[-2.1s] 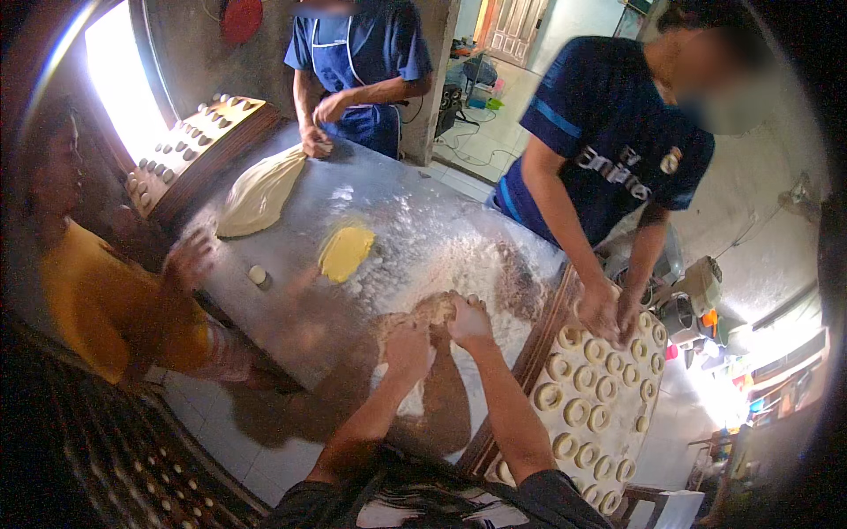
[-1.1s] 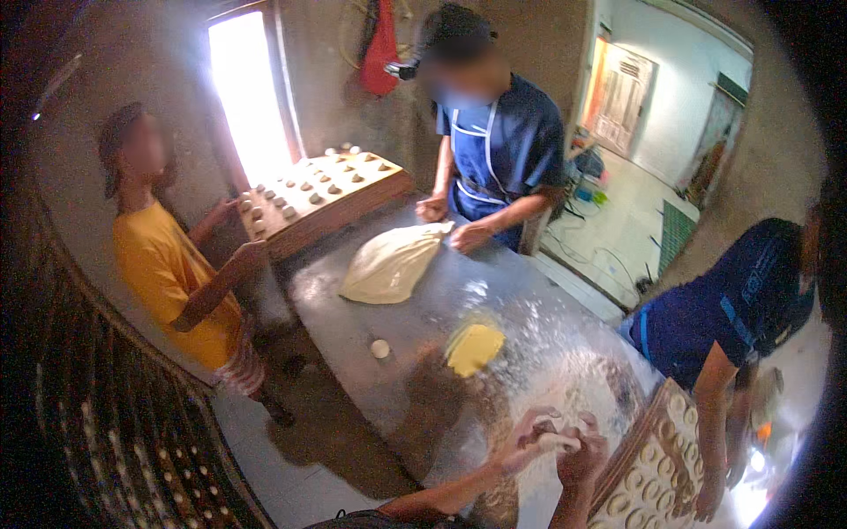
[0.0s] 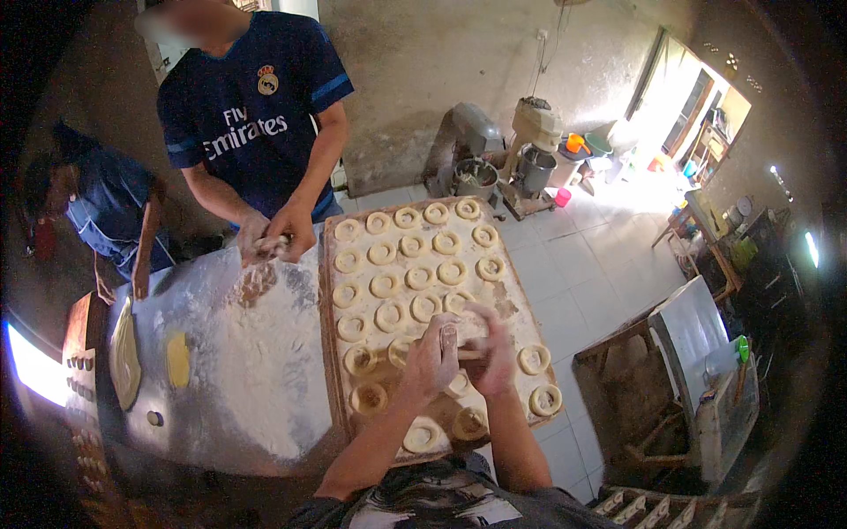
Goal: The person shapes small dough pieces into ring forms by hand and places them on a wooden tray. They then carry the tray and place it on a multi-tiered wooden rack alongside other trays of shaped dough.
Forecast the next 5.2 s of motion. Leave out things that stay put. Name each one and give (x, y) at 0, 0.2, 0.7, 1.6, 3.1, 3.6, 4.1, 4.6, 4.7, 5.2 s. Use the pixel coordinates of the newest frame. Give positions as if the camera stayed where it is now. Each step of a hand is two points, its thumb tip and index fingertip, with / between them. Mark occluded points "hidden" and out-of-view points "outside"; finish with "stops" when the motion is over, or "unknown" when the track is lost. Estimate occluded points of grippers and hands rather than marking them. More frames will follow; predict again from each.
wooden tray of dough rings: (430, 315) (430, 315) (430, 315) (430, 315) (430, 315) (430, 315) (430, 315) (415, 325) stops
small dough ring: (463, 352) (478, 340) hidden hidden hidden hidden hidden hidden hidden hidden
small dough ring: hidden hidden hidden (205, 377) (509, 330) (510, 320) (506, 324) (507, 334) stops
left hand: (450, 330)/(452, 321) (481, 322)/(473, 306) (371, 351)/(355, 332) (242, 379)/(244, 378) (455, 315)/(455, 315) (491, 300)/(465, 277) (494, 331)/(477, 297) (331, 423)/(318, 425) (337, 419)/(325, 424) (303, 404)/(317, 397)
right hand: (493, 318)/(470, 309) (490, 315)/(484, 302) (420, 333)/(428, 318) (242, 378)/(246, 353) (536, 302)/(501, 282) (519, 299)/(543, 279) (502, 326)/(524, 293) (546, 360)/(537, 370) (538, 357)/(538, 365) (563, 323)/(525, 347)

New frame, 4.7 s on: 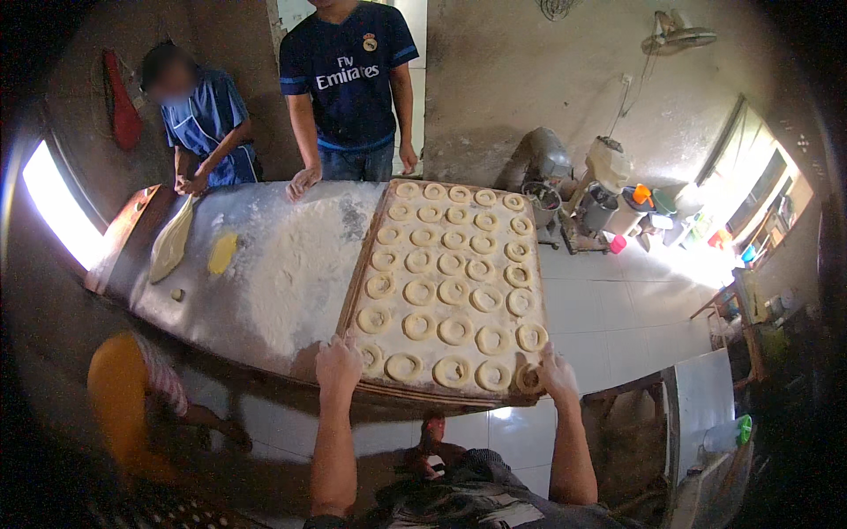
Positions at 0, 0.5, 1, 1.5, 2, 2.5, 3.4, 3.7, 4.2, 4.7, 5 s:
wooden tray of dough rings: (447, 280) (452, 277) (523, 280) (728, 189) (329, 378) outside outside hidden hidden hidden hidden
left hand: (350, 336)/(337, 342) (327, 307)/(340, 316) (398, 453)/(426, 415) unknown
right hand: (547, 345)/(545, 360) (577, 318)/(538, 335) (654, 324)/(651, 313) (648, 328)/(635, 320) (503, 278)/(471, 271) (252, 303)/(262, 333) (84, 464)/(113, 493) unknown

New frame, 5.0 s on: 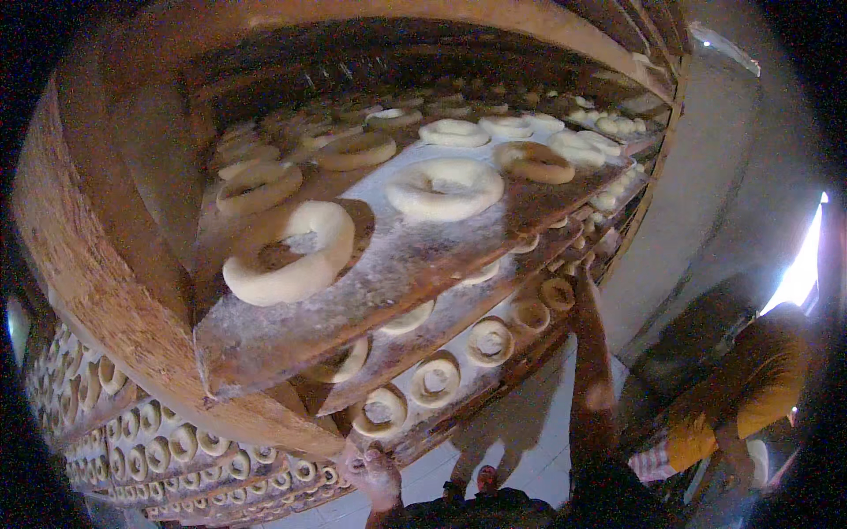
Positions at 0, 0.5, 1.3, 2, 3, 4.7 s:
left hand: (373, 442)/(356, 436) (331, 447)/(348, 438) (507, 459)/(503, 457) unknown
right hand: (590, 259)/(561, 265) (581, 272)/(568, 269) (532, 389)/(524, 371) unknown

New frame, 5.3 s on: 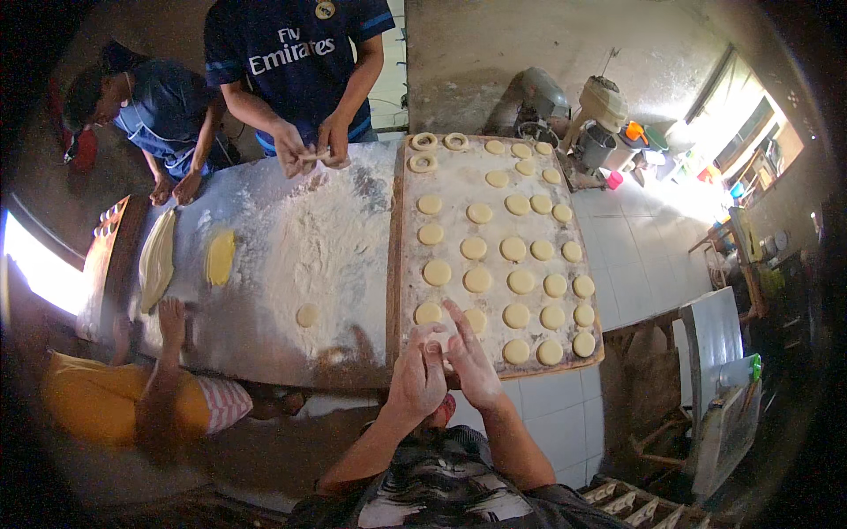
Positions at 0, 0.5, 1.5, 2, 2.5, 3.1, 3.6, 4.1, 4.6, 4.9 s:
small round dough piece: (307, 316) (307, 316) (307, 316) (325, 270) (332, 287) (417, 300) (454, 297) (426, 309) stops
small round dough piece: (429, 315) (429, 315) (288, 287) hidden hidden hidden (307, 315) stops
small round dough piece: (474, 320) (474, 320) (324, 260) hidden hidden (287, 284) stops
small round dough piece: (437, 272) (437, 272) (437, 272) (437, 272) (437, 272) (437, 272) (437, 272) (437, 272) (432, 272) (354, 256)
small round dough piece: (478, 279) (478, 279) (478, 279) (478, 279) (478, 279) (478, 279) (478, 279) (478, 279) (484, 285) (400, 250)
left hand: (436, 345)/(434, 330) (427, 351)/(410, 313) (299, 289)/(295, 278) (316, 279)/(314, 270) (324, 276)/(308, 256) (408, 287)/(405, 273) (429, 277)/(431, 268) (414, 280)/(390, 257) (449, 280)/(443, 263) (365, 254)/(360, 243)
right hand: (447, 333)/(453, 303) (445, 345)/(475, 304) (340, 266)/(346, 254) (325, 272)/(330, 254) (349, 263)/(338, 250) (447, 263)/(426, 247) (473, 259)/(449, 254) (430, 291)/(454, 262) (489, 282)/(500, 280) (398, 256)/(406, 240)

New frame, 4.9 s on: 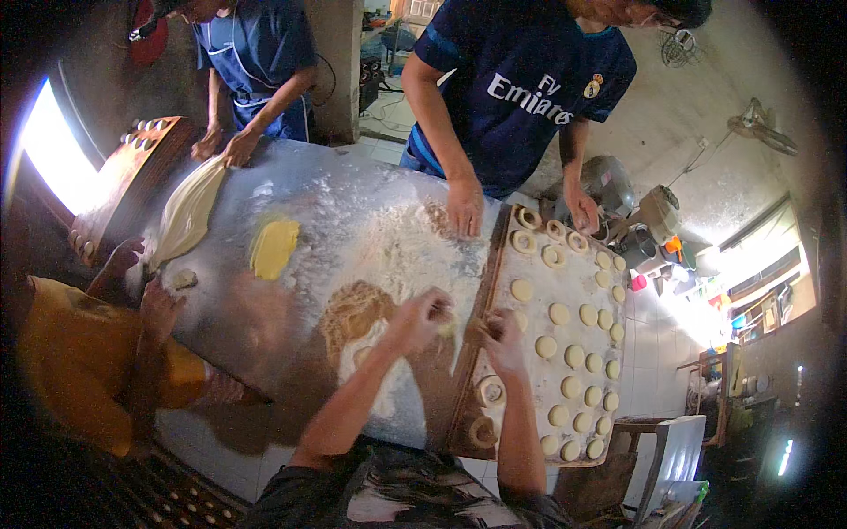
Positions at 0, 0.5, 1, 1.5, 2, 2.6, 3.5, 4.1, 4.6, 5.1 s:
small round dough piece: (442, 319) (401, 299) (414, 308) (442, 351) (489, 366) (524, 366) (505, 347) stops
small round dough piece: (484, 327) (456, 322) (426, 317) (393, 311) stops
small round dough piece: (519, 321) (519, 321) (519, 321) (519, 321) (519, 321) (519, 321) (519, 321) (420, 293) (411, 284) (407, 294)
small round dough piece: (545, 346) (545, 346) (545, 346) (545, 346) (545, 346) (545, 346) (545, 346) (448, 289) hidden hidden
left hand: (450, 318)/(446, 303) (397, 304)/(394, 291) (407, 310)/(410, 294) (423, 329)/(424, 319) (491, 342)/(489, 341) (514, 343)/(511, 338) (502, 334)/(483, 299) (425, 308)/(426, 298) (404, 290)/(403, 284) (400, 292)/(405, 277)
right hand: (477, 329)/(489, 315) (411, 308)/(424, 300) (418, 301)/(434, 273) (459, 322)/(449, 298) (518, 342)/(510, 320) (544, 338)/(530, 318) (522, 341)/(546, 325) (450, 294)/(456, 275) (414, 292)/(421, 276) (417, 304)/(418, 275)

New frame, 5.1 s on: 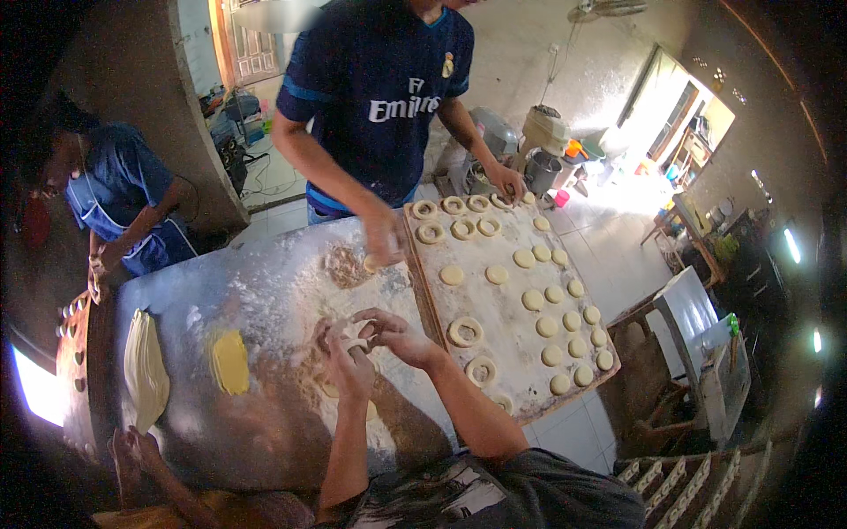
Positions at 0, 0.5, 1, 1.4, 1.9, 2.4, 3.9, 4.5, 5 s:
small round dough piece: (355, 340) (407, 326) (472, 324) (508, 313) (526, 312) (499, 313) (502, 322) stops
small round dough piece: (547, 327) (547, 327) (547, 327) (547, 327) (547, 327) (547, 327) (377, 334) (393, 352) (490, 344)
left hand: (350, 341)/(346, 326) (392, 332)/(388, 314) (447, 319)/(441, 307) (480, 300)/(480, 297) (507, 301)/(497, 292) (486, 324)/(472, 296) (375, 343)/(365, 333) (390, 350)/(367, 323) (448, 333)/(442, 323)
right hand: (369, 342)/(355, 317) (410, 331)/(403, 304) (458, 309)/(443, 297) (504, 284)/(484, 284) (526, 284)/(502, 276) (495, 321)/(507, 287) (387, 332)/(389, 320) (400, 337)/(390, 319) (480, 308)/(463, 293)

